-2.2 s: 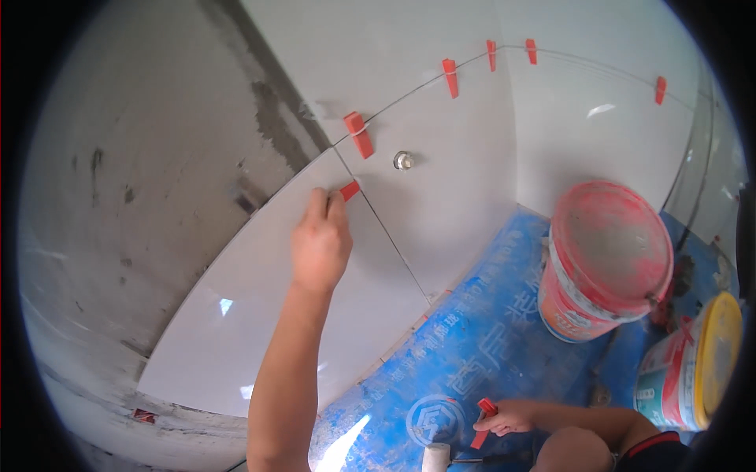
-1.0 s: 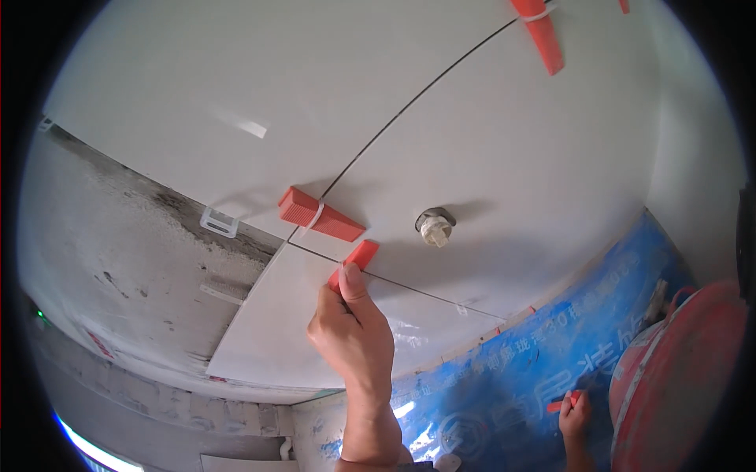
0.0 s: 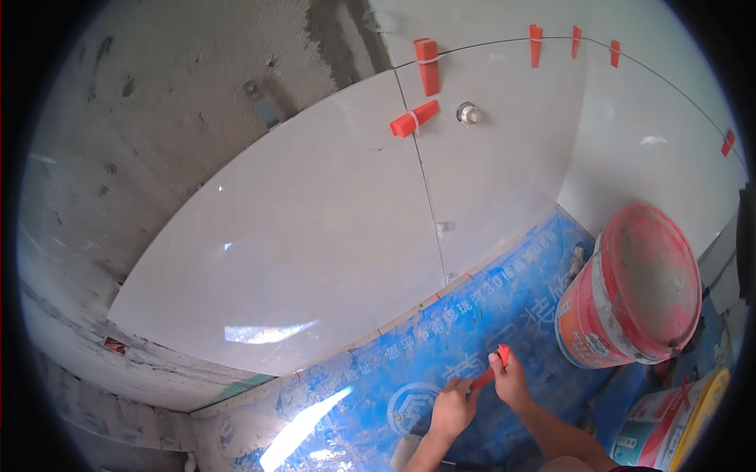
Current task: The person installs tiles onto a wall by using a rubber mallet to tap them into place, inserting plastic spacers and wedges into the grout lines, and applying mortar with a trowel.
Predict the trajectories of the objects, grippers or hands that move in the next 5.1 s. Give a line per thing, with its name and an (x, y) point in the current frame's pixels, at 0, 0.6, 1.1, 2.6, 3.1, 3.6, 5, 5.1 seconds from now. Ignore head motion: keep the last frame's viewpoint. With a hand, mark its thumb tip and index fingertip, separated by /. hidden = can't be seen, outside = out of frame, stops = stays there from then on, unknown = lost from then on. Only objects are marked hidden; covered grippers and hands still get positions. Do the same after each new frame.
red plastic tile wedge: (483, 379) (404, 256) (406, 244) (432, 232) stops
red plastic tile wedge: (504, 354) (518, 333) (516, 333) (512, 334) (465, 357) (433, 301) (447, 273) (447, 273)
left hand: (477, 389)/(471, 379) (399, 272)/(398, 265) (403, 258)/(405, 250) (430, 236)/(420, 251) (454, 371)/(458, 356) (414, 318)/(412, 316) (435, 286)/(423, 300) (437, 286)/(424, 300)
right hand: (491, 356)/(493, 356) (510, 336)/(512, 332) (506, 344)/(511, 337) (506, 346)/(509, 341) (461, 372)/(460, 366) (509, 319)/(510, 312) (506, 322)/(507, 318) (506, 322)/(507, 318)

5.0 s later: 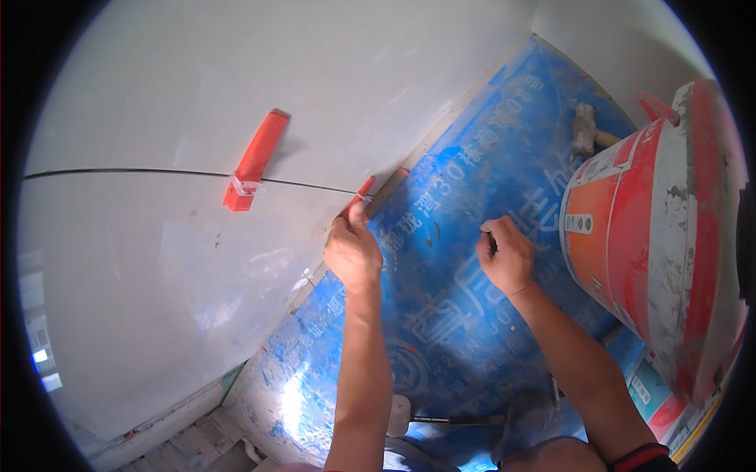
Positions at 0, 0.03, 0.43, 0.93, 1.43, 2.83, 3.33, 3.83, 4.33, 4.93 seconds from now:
left hand: (361, 203)/(354, 223) (363, 201)/(355, 223) (370, 196)/(360, 213) (374, 201)/(369, 213) (329, 234)/(331, 207) (303, 361)/(294, 341) (309, 431)/(303, 423) (349, 445)/(338, 434) (178, 450)/(144, 449) unknown
right hand: (487, 233)/(487, 229) (488, 233)/(488, 228) (487, 239)/(488, 232) (486, 235)/(488, 231) (483, 229)/(488, 226) (481, 229)/(485, 227) (360, 179)/(393, 183) (160, 141)/(234, 129) (459, 375)/(462, 355) (419, 362)/(418, 349)

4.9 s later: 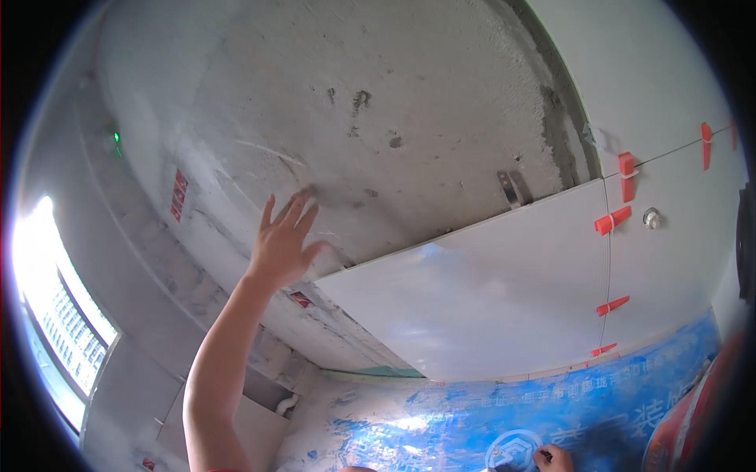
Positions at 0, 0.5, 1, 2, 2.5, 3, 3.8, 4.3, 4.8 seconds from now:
left hand: (324, 236)/(298, 196) (266, 207)/(284, 196) (292, 228)/(269, 212) outside outside outside outside outside unknown
right hand: (539, 455)/(541, 451) (539, 469)/(542, 464) outside outside unknown

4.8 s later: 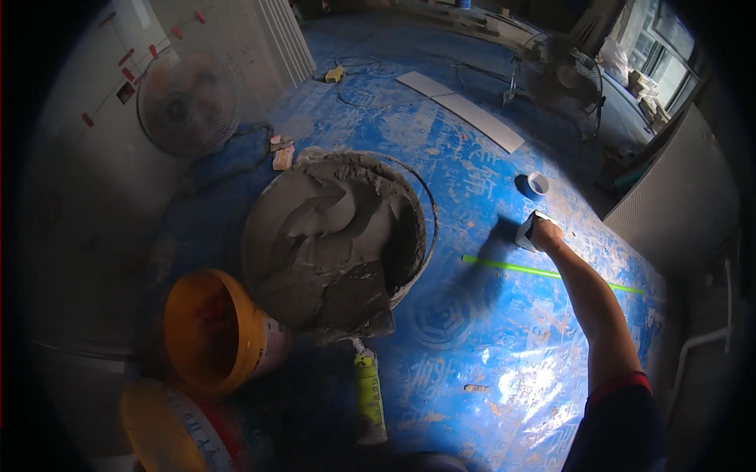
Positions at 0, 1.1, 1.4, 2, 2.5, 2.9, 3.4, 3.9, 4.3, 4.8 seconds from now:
left hand: outside outside (371, 467)/(390, 465) outside outside outside outside outside outside unknown
right hand: (535, 231)/(536, 223) (527, 278)/(520, 279) (398, 471)/(397, 466) outside outside outside outside outside outside outside

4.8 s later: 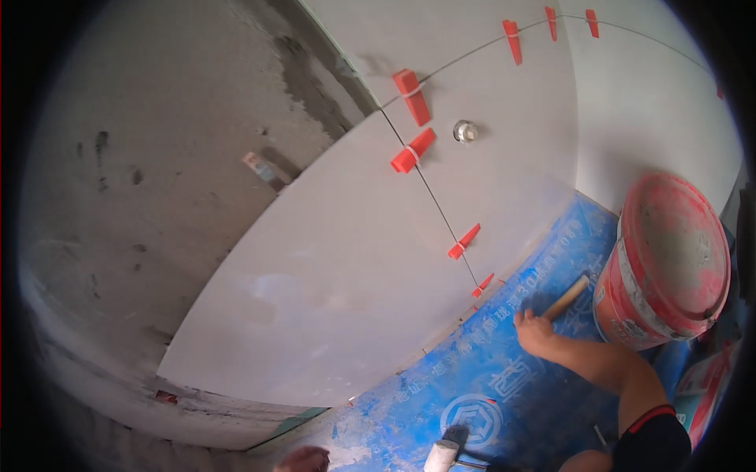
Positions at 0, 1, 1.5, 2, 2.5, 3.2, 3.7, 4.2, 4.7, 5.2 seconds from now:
steel hammer with wooden handle: (553, 309) (534, 370) (534, 372) (535, 376) (530, 385) (419, 315) (330, 178) (322, 182) (354, 192) (327, 183)
nail with red washer: hidden (250, 156) (254, 161) (256, 167) (260, 165) (259, 158) (263, 162) stops
left hand: (318, 455)/(323, 452) (245, 156)/(243, 147) (245, 165)/(242, 158) (249, 169)/(245, 161) (255, 168)/(256, 157) (253, 163)/(256, 155) (259, 165)/(258, 161) (257, 169)/(260, 162) stops
right hand: (523, 331)/(522, 318) (547, 358)/(542, 351) (546, 367)/(544, 352) (552, 377)/(555, 356) (552, 395)/(565, 376) (427, 352)/(426, 308) (341, 250)/(356, 251) (342, 253)/(359, 251) (350, 261)/(359, 256) (345, 253)/(362, 251)

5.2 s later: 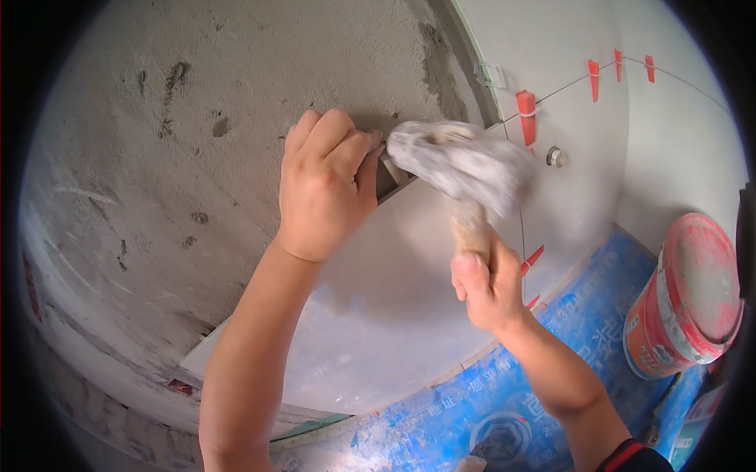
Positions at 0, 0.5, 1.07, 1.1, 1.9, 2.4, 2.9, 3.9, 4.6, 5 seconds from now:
steel hammer with wooden handle: (463, 177) (463, 189) (443, 171) (450, 171) (513, 188) (471, 189) (459, 181) (627, 268) (500, 126) (444, 224)
left hand: (359, 151)/(371, 140) (368, 148)/(374, 139) (367, 152)/(374, 144) (367, 152)/(373, 144) (368, 145)/(375, 139) (365, 147)/(369, 134) (235, 114)/(227, 114) (239, 106)/(225, 112) outside unknown
right hand: (451, 254)/(459, 254) (462, 258)/(470, 259) (441, 238)/(455, 244) (447, 239)/(459, 245) (466, 248)/(463, 254) (463, 252)/(467, 259) (436, 244)/(442, 239) (494, 270)/(482, 273) (421, 232)/(411, 249) (356, 279)/(340, 278)

